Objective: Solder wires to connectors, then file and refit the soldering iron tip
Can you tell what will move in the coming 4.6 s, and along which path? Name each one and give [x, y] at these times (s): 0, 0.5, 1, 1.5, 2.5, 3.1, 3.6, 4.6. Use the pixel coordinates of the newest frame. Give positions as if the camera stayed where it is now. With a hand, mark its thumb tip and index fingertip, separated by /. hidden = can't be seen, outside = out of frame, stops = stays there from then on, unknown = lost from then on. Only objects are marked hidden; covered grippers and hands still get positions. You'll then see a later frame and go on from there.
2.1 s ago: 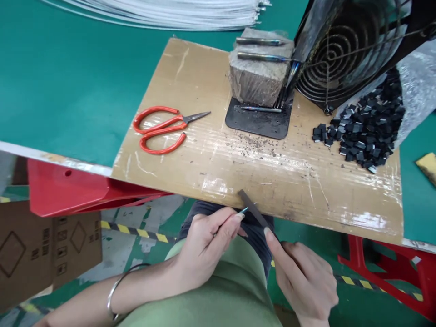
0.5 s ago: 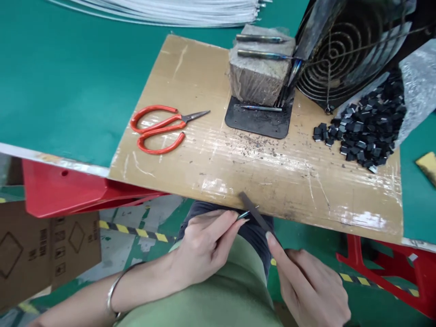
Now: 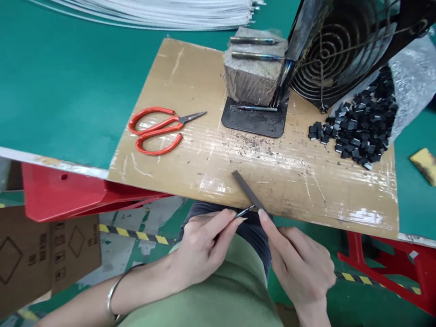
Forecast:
flat metal file: [252, 196] [250, 200] [261, 197] [217, 232] [253, 212] [248, 196] [257, 220] [246, 192]
left hand: [236, 220]/[234, 238] [237, 218]/[233, 239] [237, 215]/[234, 233] [238, 216]/[234, 230] [237, 217]/[241, 227] [236, 217]/[240, 224] [237, 219]/[229, 236] [240, 210]/[219, 245]
right hand: [281, 234]/[262, 215] [282, 235]/[268, 218] [277, 229]/[271, 213] [256, 254]/[235, 245] [277, 241]/[260, 223] [277, 236]/[259, 220] [281, 244]/[267, 226] [278, 229]/[259, 217]

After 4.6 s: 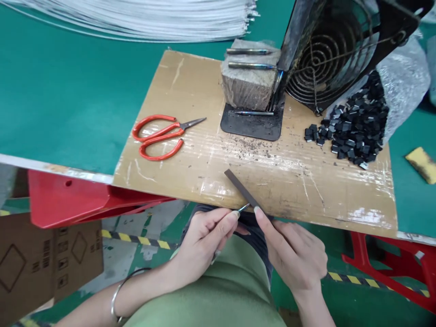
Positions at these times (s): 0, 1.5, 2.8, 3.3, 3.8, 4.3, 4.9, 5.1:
flat metal file: [246, 193] [252, 213] [242, 192] [250, 214] [255, 215] [246, 198] [248, 212] [247, 196]
left hand: [239, 212]/[220, 246] [229, 206]/[213, 252] [228, 210]/[224, 238] [228, 209]/[214, 247] [233, 204]/[213, 252] [230, 203]/[212, 250] [227, 212]/[223, 237] [226, 213]/[219, 238]
right hand: [277, 230]/[258, 218] [282, 243]/[263, 232] [272, 229]/[255, 218] [278, 241]/[263, 222] [279, 238]/[260, 229] [274, 230]/[259, 214] [274, 237]/[254, 222] [273, 231]/[259, 213]

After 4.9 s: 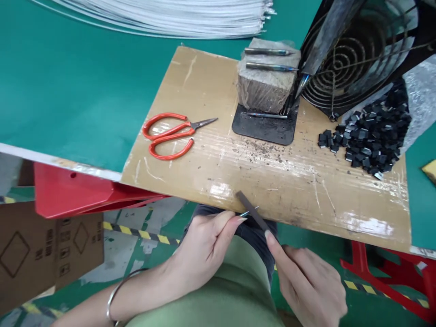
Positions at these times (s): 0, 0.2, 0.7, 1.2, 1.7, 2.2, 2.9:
flat metal file: [256, 216] [256, 200] [254, 200] [262, 221] [277, 209] [260, 207] [261, 223]
left hand: [235, 215]/[230, 240] [235, 216]/[227, 242] [242, 208]/[218, 256] [241, 205]/[215, 256] [234, 214]/[232, 240] [236, 215]/[226, 240] [238, 218]/[221, 243]
right hand: [282, 243]/[263, 227] [282, 237]/[270, 219] [282, 238]/[265, 223] [286, 244]/[275, 229] [293, 240]/[300, 227] [278, 240]/[272, 222] [286, 254]/[270, 239]

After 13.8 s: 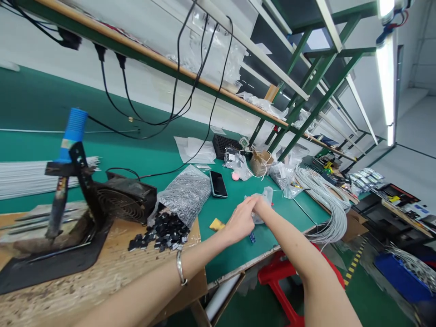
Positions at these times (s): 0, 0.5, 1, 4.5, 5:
translucent plastic bag: [264, 203] [263, 196] [265, 203] [251, 192] [251, 192]
left hand: [248, 216]/[262, 198] [250, 202]/[259, 186] [249, 205]/[257, 190] outside outside

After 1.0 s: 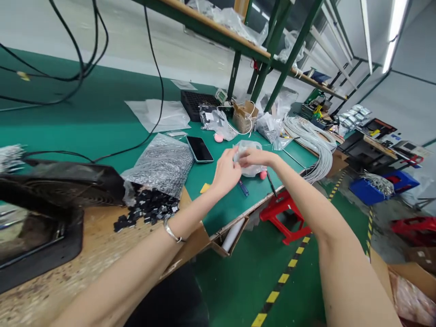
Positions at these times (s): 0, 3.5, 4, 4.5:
translucent plastic bag: [249, 157] [230, 148] stops
left hand: [235, 164]/[241, 146] [203, 281]/[199, 272] outside unknown

